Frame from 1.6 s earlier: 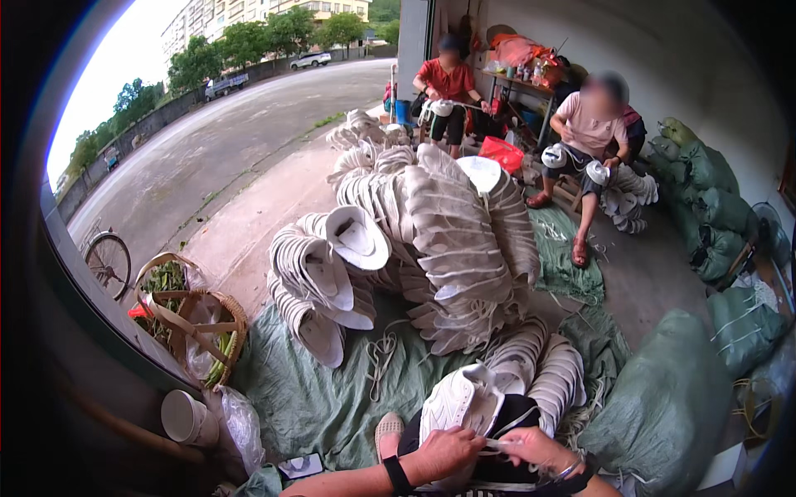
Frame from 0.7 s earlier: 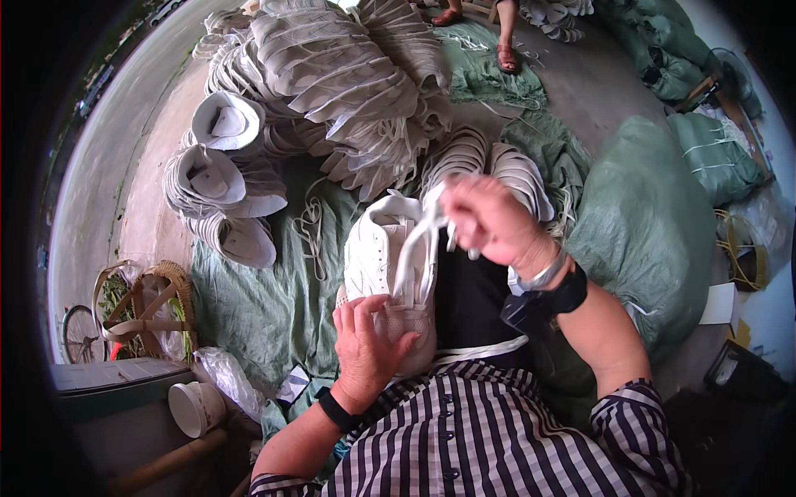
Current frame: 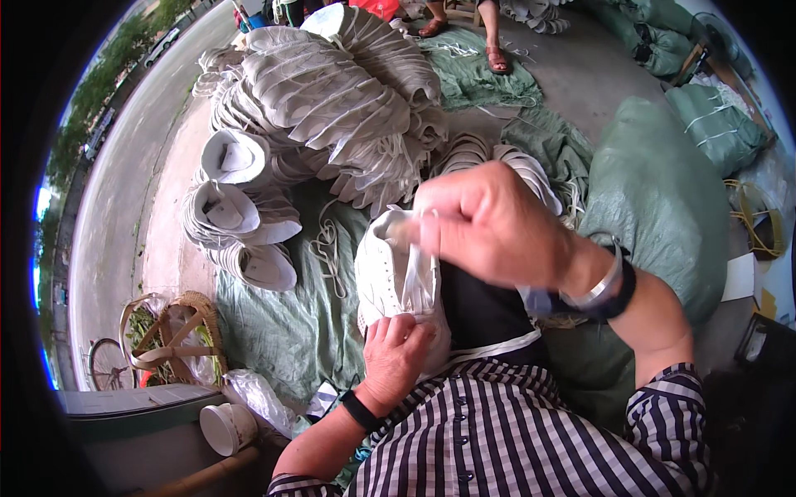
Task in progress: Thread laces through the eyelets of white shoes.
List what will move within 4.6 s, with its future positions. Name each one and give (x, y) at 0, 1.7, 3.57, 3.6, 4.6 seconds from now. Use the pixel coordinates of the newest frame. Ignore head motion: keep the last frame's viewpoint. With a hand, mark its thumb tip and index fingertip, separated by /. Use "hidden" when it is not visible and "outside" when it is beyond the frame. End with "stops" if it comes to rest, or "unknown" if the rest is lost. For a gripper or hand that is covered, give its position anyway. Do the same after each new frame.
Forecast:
white shoelace: (417, 267) (413, 305) (411, 305) (410, 305) (403, 305)
left hand: (426, 341)/(430, 329) (222, 298)/(230, 302) (385, 307)/(386, 305) (384, 308)/(384, 305) (392, 261)/(395, 253)
right hand: (412, 233)/(450, 244) (531, 244)/(518, 227) (431, 296)/(436, 290) (431, 298)/(435, 290) (434, 303)/(427, 288)

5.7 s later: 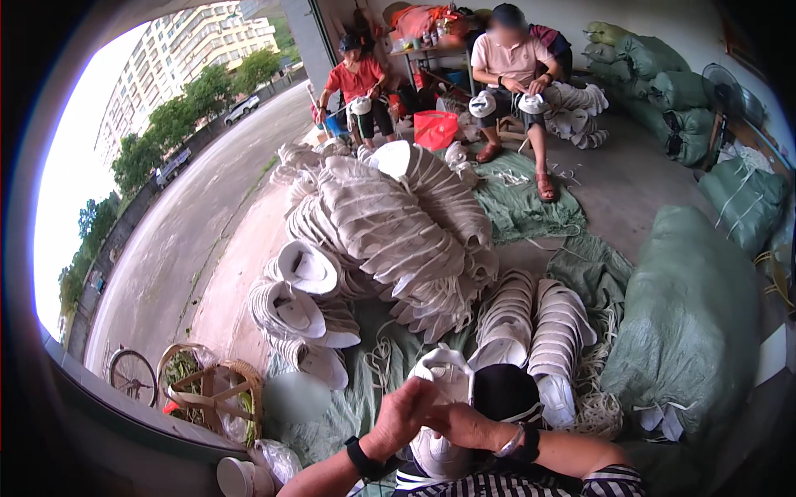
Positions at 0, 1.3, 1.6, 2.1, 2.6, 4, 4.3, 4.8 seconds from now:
white shoelace: (435, 432) (454, 415) (450, 413) (448, 411) (445, 419) (437, 416) (441, 413) (444, 417)
left hand: (430, 394)/(431, 391) (432, 426)/(437, 419) (411, 424)/(423, 413) (426, 413)/(429, 403) (409, 421)/(402, 420) (322, 393)/(327, 395) (403, 418)/(405, 407) (417, 400)/(427, 403)
right hand: (423, 424)/(422, 423) (481, 403)/(480, 403) (477, 405)/(488, 407) (529, 378)/(536, 385) (470, 436)/(475, 441) (521, 418)/(522, 431) (552, 378)/(556, 379) (479, 415)/(480, 414)

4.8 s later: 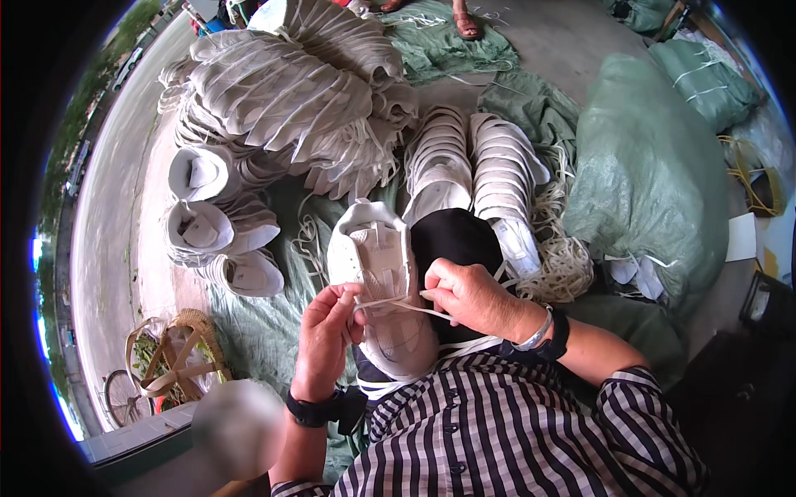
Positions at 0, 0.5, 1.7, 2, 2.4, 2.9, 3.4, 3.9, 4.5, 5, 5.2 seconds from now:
white shoe upper: (381, 288) (382, 288) (376, 282) (381, 287) (380, 261) (381, 256) (379, 256) (373, 252) (372, 250) (368, 247) (365, 242)
white shoelace: (388, 303) (386, 305) (390, 298) (397, 302) (401, 282) (398, 276) (398, 278) (392, 271) hidden hidden hidden
left hand: (346, 290)/(361, 290) (345, 310)/(355, 326) (368, 300)/(368, 314) (376, 291)/(377, 309) (383, 282)/(373, 285) (381, 281)/(379, 277) (384, 280)/(382, 278) (383, 278)/(379, 281) (381, 274)/(374, 280) (381, 280)/(376, 289) (383, 280)/(382, 280)
right hand: (431, 290)/(432, 288) (424, 279)/(426, 277) (399, 271)/(399, 267) (403, 236)/(399, 240) (411, 247)/(398, 250) (409, 257)/(397, 260) stops

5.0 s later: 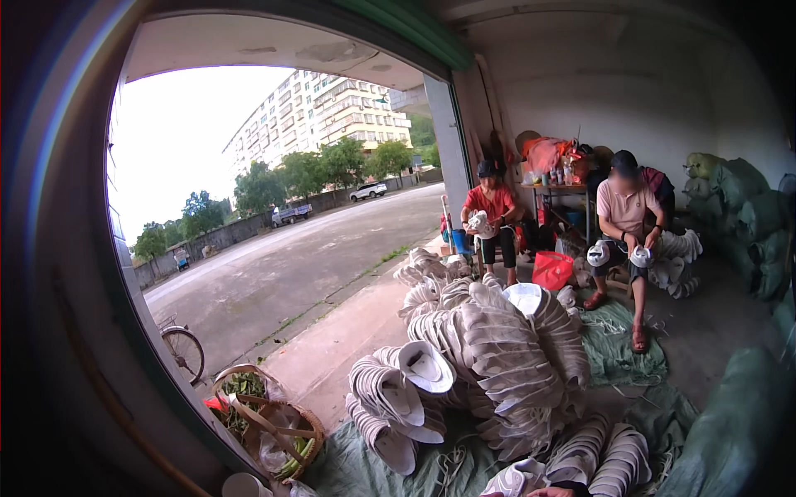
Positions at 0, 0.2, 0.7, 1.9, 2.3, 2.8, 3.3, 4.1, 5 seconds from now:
white shoe upper: (516, 482) (517, 478) (518, 485) outside (514, 493) (524, 479) (526, 477) (518, 483) (508, 489)
white shoelace: hidden hidden (520, 494) outside outside hidden hidden hidden hidden
left hand: outside outside (498, 495)/outside outside outside outside/(511, 491) outside/(516, 495) (507, 469)/(527, 460) outside
right hand: outside (539, 496)/(530, 496) (541, 496)/(533, 496) (514, 494)/outside outside outside outside outside outside

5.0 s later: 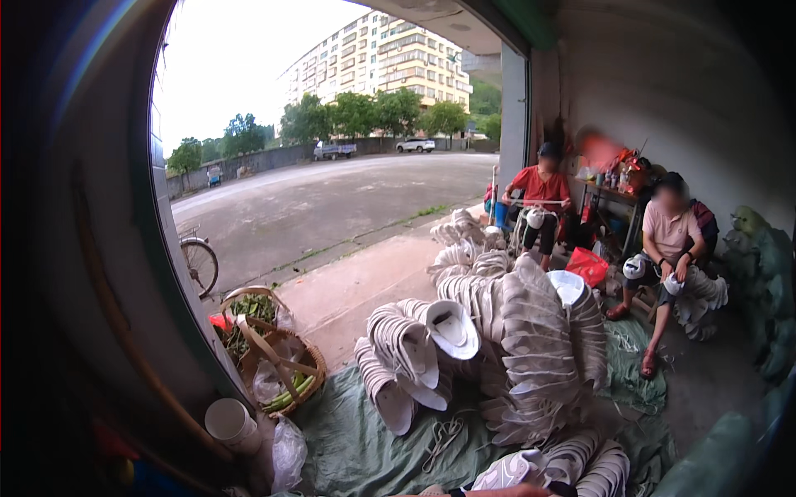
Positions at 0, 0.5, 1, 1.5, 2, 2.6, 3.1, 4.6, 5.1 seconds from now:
white shoe upper: (510, 476) (525, 465) (502, 495) stops
white shoelace: hidden hidden (482, 488) outside outside outside (499, 496) outside outside
left hand: outside/(553, 496) (525, 481)/(538, 468) (348, 382)/(354, 388) (483, 496)/(494, 489) (497, 496)/(498, 490) (477, 492)/(475, 482) (474, 484)/(467, 484) (460, 464)/(456, 472) (490, 479)/(488, 486)
right hand: outside outside outside (580, 495)/outside outside outside outside outside/(575, 494) outside

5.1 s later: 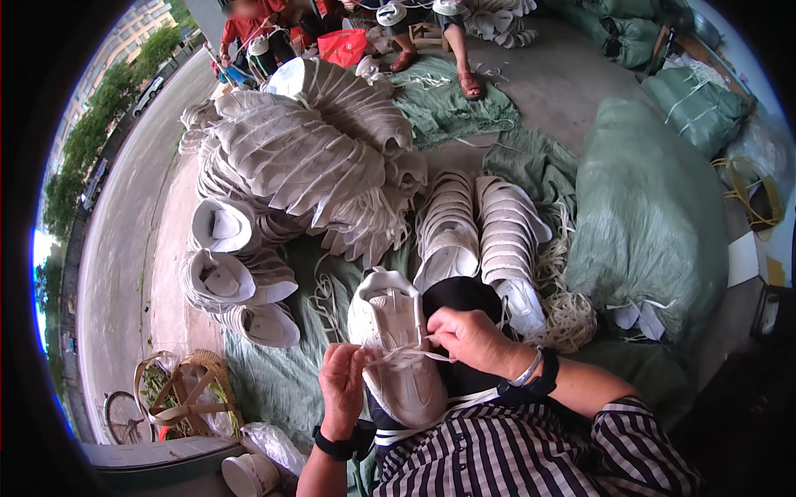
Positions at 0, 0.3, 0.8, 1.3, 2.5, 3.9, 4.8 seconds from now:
white shoe upper: (394, 348) (395, 349) (392, 344) (398, 320) (392, 345) stops
white shoelace: (398, 354) (401, 354) (401, 346) hidden (420, 311) (437, 331) (403, 329)
left hand: (363, 350)/(372, 354) (371, 356)/(380, 366) (374, 344)/(378, 353) (403, 342)/(398, 322) (376, 314)/(382, 307) (406, 338)/(405, 332) (384, 334)/(385, 318)
right hand: (431, 334)/(431, 332) (427, 336)/(430, 335) (432, 326)/(426, 326) (440, 337)/(438, 331) (445, 245)/(439, 251) (429, 298)/(427, 298) (419, 327)/(421, 326)

